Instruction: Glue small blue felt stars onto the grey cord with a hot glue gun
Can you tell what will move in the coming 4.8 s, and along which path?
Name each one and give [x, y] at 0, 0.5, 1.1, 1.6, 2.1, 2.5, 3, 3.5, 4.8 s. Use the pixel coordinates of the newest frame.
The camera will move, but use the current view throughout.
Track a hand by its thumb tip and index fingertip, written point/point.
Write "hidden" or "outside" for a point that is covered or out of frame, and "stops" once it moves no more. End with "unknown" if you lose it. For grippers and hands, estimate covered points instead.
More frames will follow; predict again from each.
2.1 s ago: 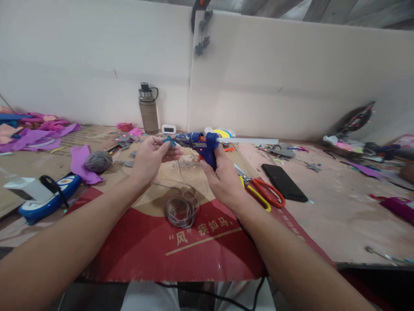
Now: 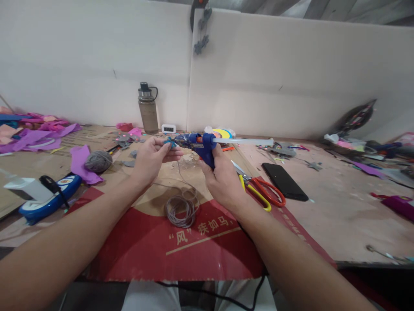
blue hot glue gun: [204, 144] [204, 144] [214, 149] [218, 159] [221, 170] stops
small blue felt star on grey cord: [169, 143] [169, 142] [175, 147] [177, 149] [176, 149] [181, 151] [181, 154] [184, 154] [184, 157]
left hand: [173, 143]/[168, 145] [172, 143]/[168, 144] [174, 146]/[171, 147] [177, 149]/[174, 147] [178, 149]/[171, 148] [183, 150]/[180, 151] [183, 151]/[181, 154] [184, 152]/[182, 156] [186, 155]/[181, 157]
right hand: [201, 160]/[200, 143] [202, 160]/[200, 142] [210, 158]/[210, 157] [195, 155]/[201, 150] [183, 151]/[184, 151] [187, 146]/[188, 150] [187, 147]/[188, 151] [190, 148]/[190, 152] [189, 151]/[190, 157]

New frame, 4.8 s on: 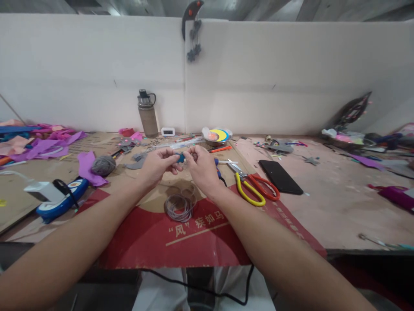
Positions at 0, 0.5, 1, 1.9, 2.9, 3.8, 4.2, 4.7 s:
blue hot glue gun: [218, 168] [218, 168] [218, 168] [218, 168] [218, 168] [207, 163] [209, 143] [196, 142]
small blue felt star on grey cord: [181, 158] [180, 159] [179, 159] [177, 159] [177, 155] [169, 152] [165, 147] [162, 146]
left hand: [183, 156]/[178, 158] [180, 156]/[177, 158] [179, 157]/[177, 158] [177, 156]/[176, 158] [179, 153]/[175, 155] [169, 151]/[170, 150] [168, 148]/[166, 147] [167, 147]/[164, 150]
right hand: [186, 152]/[187, 157] [185, 154]/[186, 158] [185, 154]/[186, 158] [181, 156]/[184, 154] [181, 156]/[180, 165] [209, 172]/[211, 171] [207, 153]/[208, 152] [191, 152]/[190, 146]

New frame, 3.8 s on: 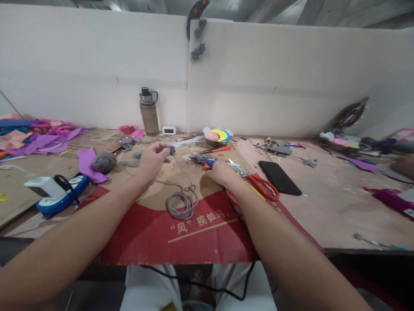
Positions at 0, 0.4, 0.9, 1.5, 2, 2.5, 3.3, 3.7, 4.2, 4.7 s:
blue hot glue gun: [208, 162] [211, 142] [200, 141] [195, 144] stops
small blue felt star on grey cord: [171, 150] [167, 145] stops
right hand: [209, 171]/[211, 170] [209, 153]/[209, 152] [194, 151]/[192, 145] [191, 156]/[190, 147] [191, 156]/[190, 144] [191, 156]/[190, 144] [192, 155]/[190, 143] [191, 156]/[189, 143] [192, 156]/[190, 144] [192, 157]/[191, 147]

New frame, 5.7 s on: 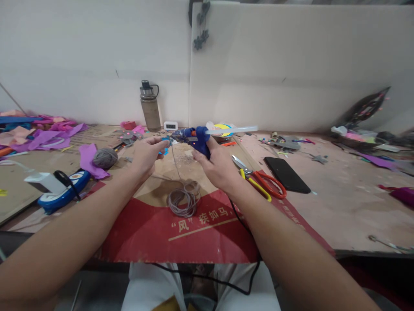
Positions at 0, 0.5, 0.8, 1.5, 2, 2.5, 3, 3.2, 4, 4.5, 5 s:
blue hot glue gun: [199, 138] [205, 136] [206, 135] [205, 136] [203, 137] [198, 140] [210, 143] [210, 152] hidden hidden hidden
small blue felt star on grey cord: [166, 139] [167, 139] [167, 140] [165, 138] [165, 137] [167, 137] [170, 141] [175, 145] [194, 155] [191, 163] [187, 156]
left hand: [171, 142]/[168, 145] [172, 142]/[168, 143] [171, 142]/[167, 143] [170, 140]/[164, 140] [170, 140]/[164, 141] [171, 141]/[167, 141] [174, 143]/[167, 143] [178, 146]/[172, 147] [184, 148]/[187, 151] [187, 161]/[186, 162] [186, 155]/[181, 158]
right hand: [195, 151]/[193, 141] [199, 145]/[195, 146] [202, 142]/[200, 143] [199, 144]/[199, 145] [197, 146]/[196, 147] [194, 152]/[194, 146] [204, 149]/[203, 153] [207, 155]/[211, 160] [197, 150]/[191, 152] [191, 157]/[185, 153] [194, 155]/[191, 146]

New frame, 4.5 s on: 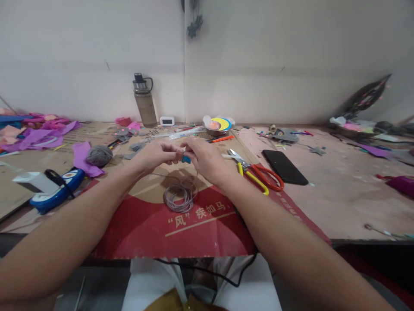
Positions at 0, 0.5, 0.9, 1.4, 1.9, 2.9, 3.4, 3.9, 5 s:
small blue felt star on grey cord: [186, 158] [183, 151] [181, 145] [182, 141] [182, 141] [182, 139] [180, 138] [181, 139] [182, 150]
left hand: [183, 157]/[182, 157] [182, 150]/[177, 153] [181, 146]/[174, 150] [180, 143]/[176, 147] [181, 142]/[177, 147] [181, 142]/[176, 144] [180, 142]/[175, 146] [182, 143]/[174, 148] [185, 150]/[182, 149]
right hand: [186, 152]/[180, 148] [189, 150]/[187, 141] [187, 152]/[186, 154] [185, 150]/[186, 153] stops

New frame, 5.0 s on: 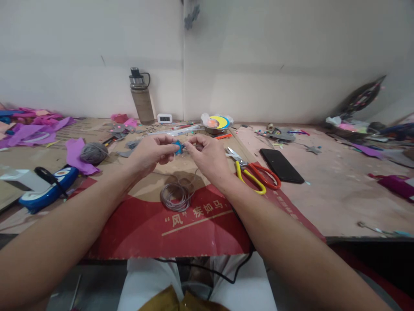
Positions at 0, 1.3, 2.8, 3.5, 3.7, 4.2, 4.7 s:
small blue felt star on grey cord: [179, 148] [183, 153] [184, 152] [183, 157] [181, 156] [180, 149] [182, 151]
left hand: [182, 148]/[179, 147] [186, 153]/[186, 152] [188, 154]/[189, 153] [186, 155]/[186, 156] [185, 151]/[183, 154] [182, 145]/[180, 148] [184, 148]/[183, 149]

